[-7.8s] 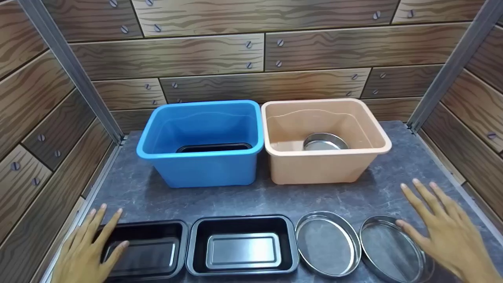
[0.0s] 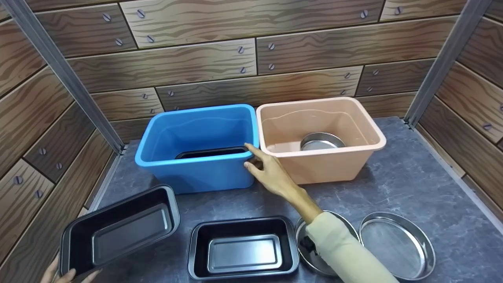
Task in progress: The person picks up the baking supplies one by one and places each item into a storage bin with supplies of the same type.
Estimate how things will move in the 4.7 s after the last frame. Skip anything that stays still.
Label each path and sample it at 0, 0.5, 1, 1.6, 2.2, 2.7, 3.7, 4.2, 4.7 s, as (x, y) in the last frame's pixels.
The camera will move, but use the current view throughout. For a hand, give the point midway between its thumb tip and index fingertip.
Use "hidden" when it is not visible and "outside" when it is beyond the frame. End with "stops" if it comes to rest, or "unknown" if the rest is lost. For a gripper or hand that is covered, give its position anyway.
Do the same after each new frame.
black rectangular loaf pan: hidden hidden (114, 228) (114, 205) (128, 178) (141, 161) (172, 134) (183, 130) (190, 131)

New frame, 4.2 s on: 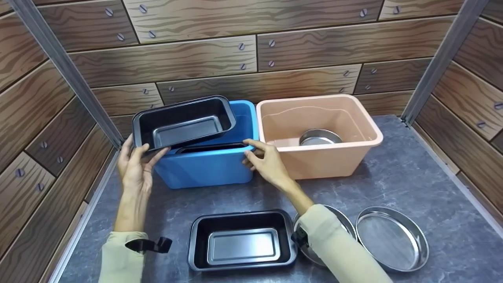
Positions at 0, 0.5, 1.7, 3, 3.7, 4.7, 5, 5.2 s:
black rectangular loaf pan: (184, 125) (192, 126) (197, 137) (201, 146) stops
left hand: (154, 141) (159, 139) (169, 140) (175, 142) (172, 146) (177, 164) (180, 174) (182, 182)

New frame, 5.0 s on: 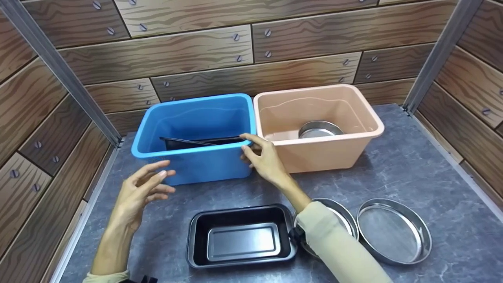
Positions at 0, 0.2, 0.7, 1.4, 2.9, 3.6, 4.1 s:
left hand: (176, 171) (178, 179) (185, 200) (198, 224) (207, 230) (206, 232) (202, 230)

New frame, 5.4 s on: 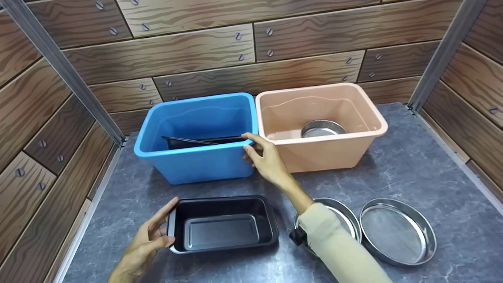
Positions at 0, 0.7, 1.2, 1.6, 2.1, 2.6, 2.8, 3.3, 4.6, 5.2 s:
black rectangular loaf pan: (222, 225) (216, 223) (208, 219) (196, 209) (179, 186) (154, 158) (151, 150) (151, 136) (183, 118) (192, 119)
left hand: (185, 219) (178, 219) (167, 218) (148, 215) (130, 204) (113, 187) (112, 182) (111, 165) (150, 131) (160, 131)

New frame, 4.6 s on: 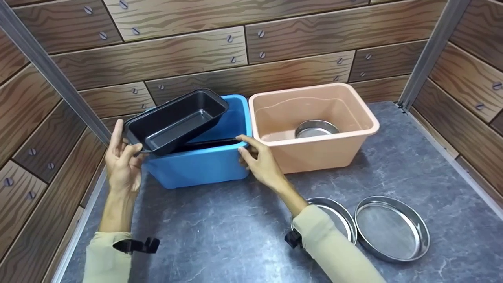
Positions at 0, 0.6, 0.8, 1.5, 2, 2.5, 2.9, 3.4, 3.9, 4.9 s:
black rectangular loaf pan: (176, 122) (184, 123) (184, 124) (191, 128) (196, 132) (195, 136) (198, 141) (204, 147) stops
left hand: (143, 136) (153, 135) (155, 134) (161, 132) (164, 128) (165, 130) (165, 131) (168, 131) (199, 136) (257, 144)
right hand: (245, 147) (245, 147) (244, 147) (246, 147) (246, 147) (245, 147) (245, 147) (247, 146) (250, 153) (273, 181)

